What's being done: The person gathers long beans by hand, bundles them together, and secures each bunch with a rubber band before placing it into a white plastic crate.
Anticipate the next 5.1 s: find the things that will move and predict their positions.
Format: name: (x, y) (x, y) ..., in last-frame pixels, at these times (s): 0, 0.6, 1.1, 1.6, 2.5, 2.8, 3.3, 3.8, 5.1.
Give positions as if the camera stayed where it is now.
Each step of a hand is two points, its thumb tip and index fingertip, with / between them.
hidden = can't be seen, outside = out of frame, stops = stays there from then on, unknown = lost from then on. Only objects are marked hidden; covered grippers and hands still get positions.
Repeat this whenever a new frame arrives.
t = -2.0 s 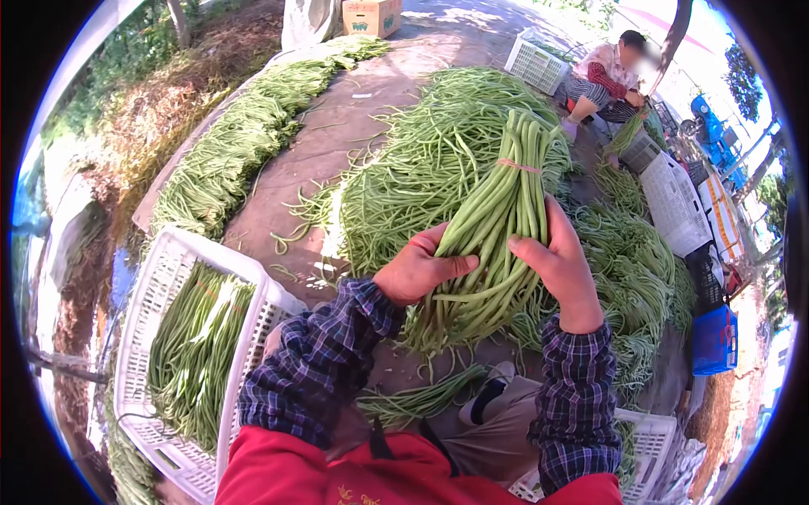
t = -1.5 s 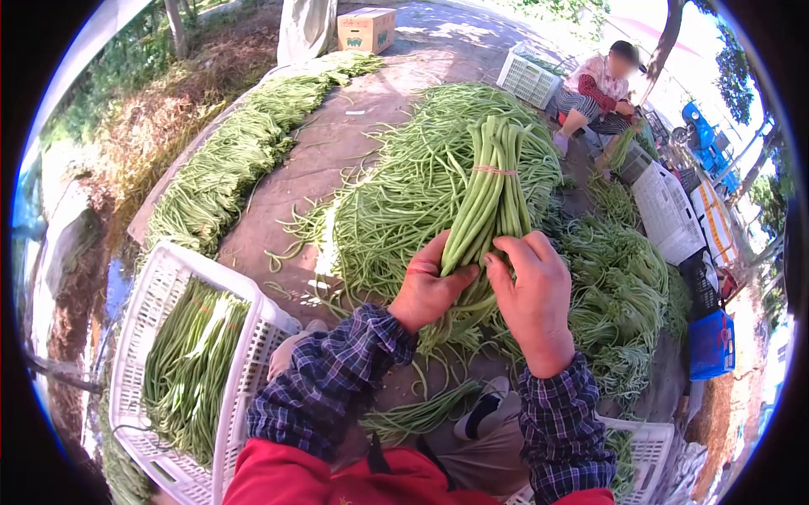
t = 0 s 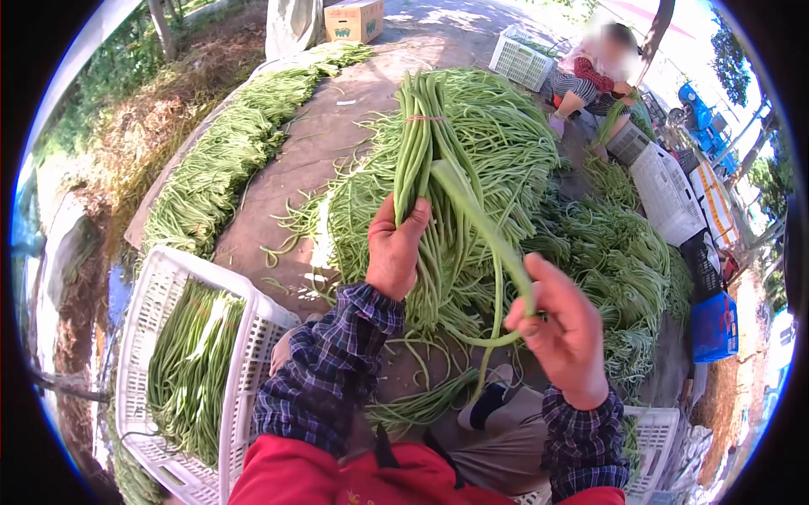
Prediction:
rubber-banded bundle of long beans: (430, 202) (438, 204) (444, 206) (517, 321) (521, 243) (521, 238) (516, 249) (518, 249) (600, 288)
single long bean: (521, 297) (668, 456) hidden hidden hidden hidden hidden hidden hidden
left hand: (423, 202)/(424, 187) (413, 196)/(420, 178) (402, 221)/(429, 193) (478, 326)/(500, 294) (518, 314)/(472, 212) (506, 293)/(472, 229) (489, 275)/(478, 256) (491, 284)/(486, 272) (647, 453)/(660, 424)

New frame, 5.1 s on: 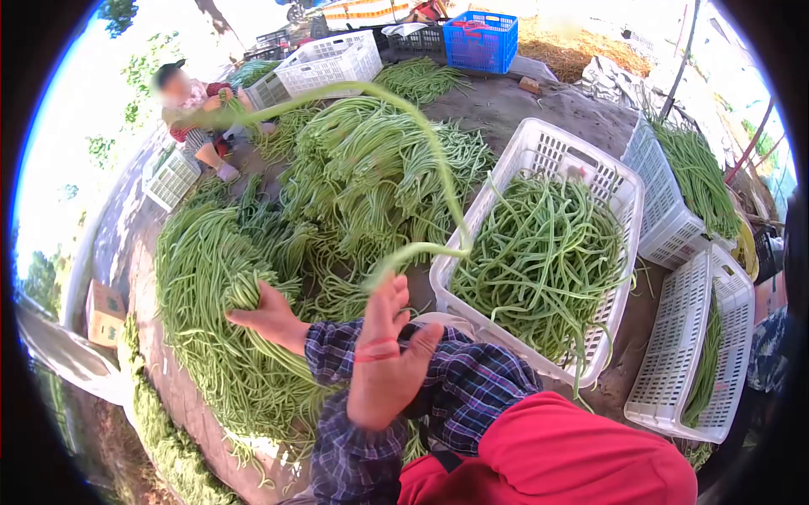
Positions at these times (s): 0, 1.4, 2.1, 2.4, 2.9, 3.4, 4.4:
rubber-banded bundle of long beans: (250, 300) (179, 440) (182, 431) (187, 425) (194, 444) (197, 478) (184, 481)
single long bean: hidden hidden hidden hidden (208, 443) (265, 303) (230, 397)
left hand: (418, 328)/(388, 287) (175, 451)/(181, 424) (194, 439)/(187, 424) (199, 429)/(189, 416) (186, 444)/(185, 435) (178, 491)/(172, 470) (174, 496)/(163, 461)
right hand: (230, 314)/(238, 289) (163, 418)/(171, 398) (205, 443)/(190, 426) (207, 430)/(186, 416) (233, 448)/(211, 441) (287, 185)/(268, 185) (188, 356)/(188, 364)

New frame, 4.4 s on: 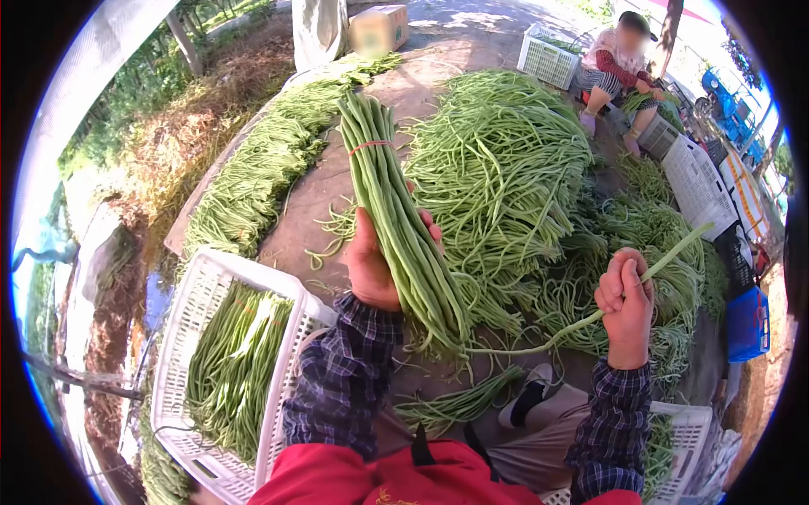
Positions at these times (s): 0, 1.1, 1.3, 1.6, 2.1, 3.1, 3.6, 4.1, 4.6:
rubber-banded bundle of long beans: (398, 227) (484, 233) (487, 238) (481, 235) (492, 244) (446, 240) (439, 246) (452, 267) (442, 277)
single long bean: (600, 313) (535, 264) (543, 268) (567, 269) (555, 275) (483, 363) (661, 328) (738, 401) hidden
single long bean: hidden hidden hidden (535, 261) (531, 265) (475, 318) (659, 321) (741, 386) hidden
left hand: (354, 209)/(410, 182) (497, 264)/(503, 232) (500, 266)/(508, 236) (495, 266)/(501, 234) (502, 272)/(502, 239) (452, 224)/(450, 218) (448, 230)/(437, 213) (452, 230)/(438, 212) (442, 232)/(424, 209)
right hand: (636, 258)/(621, 253) (505, 290)/(515, 258) (520, 284)/(521, 258) (536, 276)/(535, 259) (526, 276)/(520, 258) (495, 350)/(494, 315) (713, 303)/(702, 287) unknown

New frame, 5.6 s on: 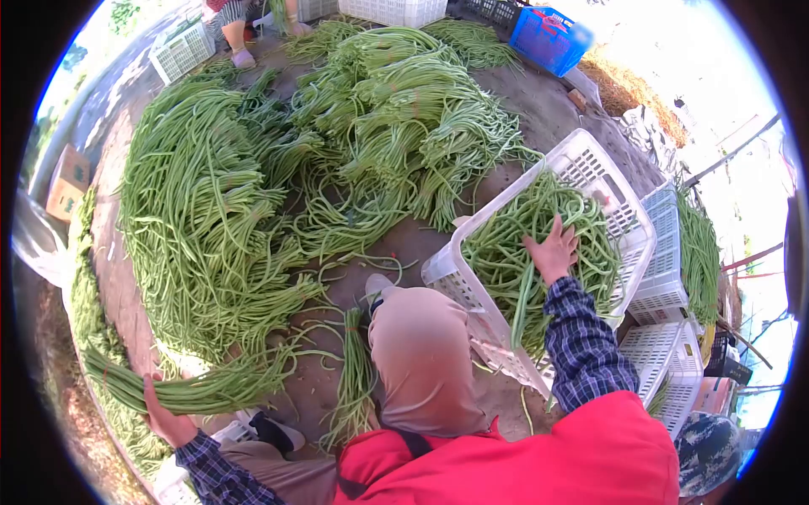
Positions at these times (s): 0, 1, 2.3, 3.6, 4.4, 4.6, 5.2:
rubber-banded bundle of long beans: (187, 394) (162, 323) (155, 295) (144, 310) (160, 294) (146, 315) hidden
left hand: (145, 382)/(140, 376) (140, 378)/(111, 353) (169, 397)/(119, 343) (152, 351)/(116, 337) (180, 351)/(147, 326) (168, 361)/(133, 337) unknown
right hand: (529, 238)/(563, 213) (127, 373)/(112, 291) (86, 338)/(74, 307) (91, 402)/(76, 364) (83, 375)/(61, 286) (75, 359)/(62, 278) (139, 268)/(140, 255)

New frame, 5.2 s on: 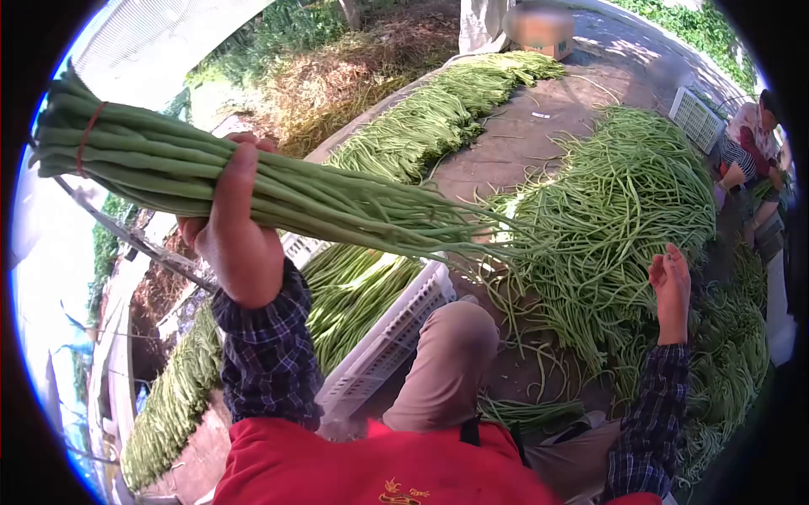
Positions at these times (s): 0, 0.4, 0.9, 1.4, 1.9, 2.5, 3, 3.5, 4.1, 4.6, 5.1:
rubber-banded bundle of long beans: (247, 187) (221, 225) (318, 285) (321, 289) (319, 286) (319, 286) (319, 286) hidden hidden hidden hidden
left hand: (259, 166)/(241, 148) (232, 229)/(209, 214) (344, 289)/(332, 268) (365, 275)/(353, 260) (329, 290)/(311, 277) (293, 321)/(274, 318) (294, 330)/(276, 328) (391, 269)/(385, 244) (675, 377)/(672, 366) (669, 319)/(669, 306) (680, 308)/(686, 295)
right hand: (669, 255)/(667, 244) (636, 265)/(636, 256) (641, 290)/(641, 285) (616, 290)/(617, 285) (631, 296)/(632, 289) (628, 332)/(631, 324) (630, 299)/(630, 290) (667, 333)/(666, 321) (669, 347)/(674, 337) (647, 336)/(651, 326) (642, 342)/(647, 335)

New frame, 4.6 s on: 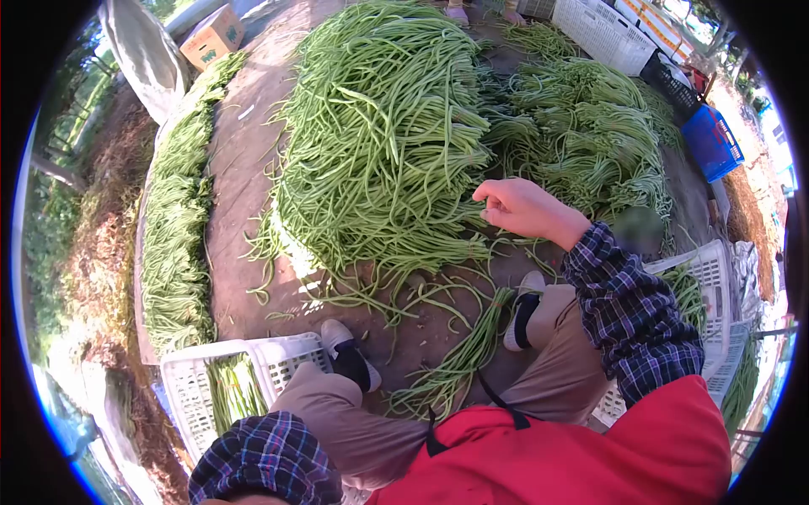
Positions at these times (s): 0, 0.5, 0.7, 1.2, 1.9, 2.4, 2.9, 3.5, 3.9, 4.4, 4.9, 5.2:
untied bunch of long beans: hidden hidden hidden hidden hidden (430, 244) (429, 249) (435, 232) (430, 224) (472, 244) (532, 210) (494, 210)
right hand: (488, 214)/(483, 199) (491, 216)/(489, 203) (490, 215)/(486, 200) (484, 217)/(479, 201) (513, 213)/(513, 206) (474, 239)/(472, 247) (471, 238)/(468, 248) (466, 217)/(468, 212) (438, 217)/(439, 206) (511, 251)/(505, 202) (534, 169)/(527, 126) (456, 259)/(456, 165)

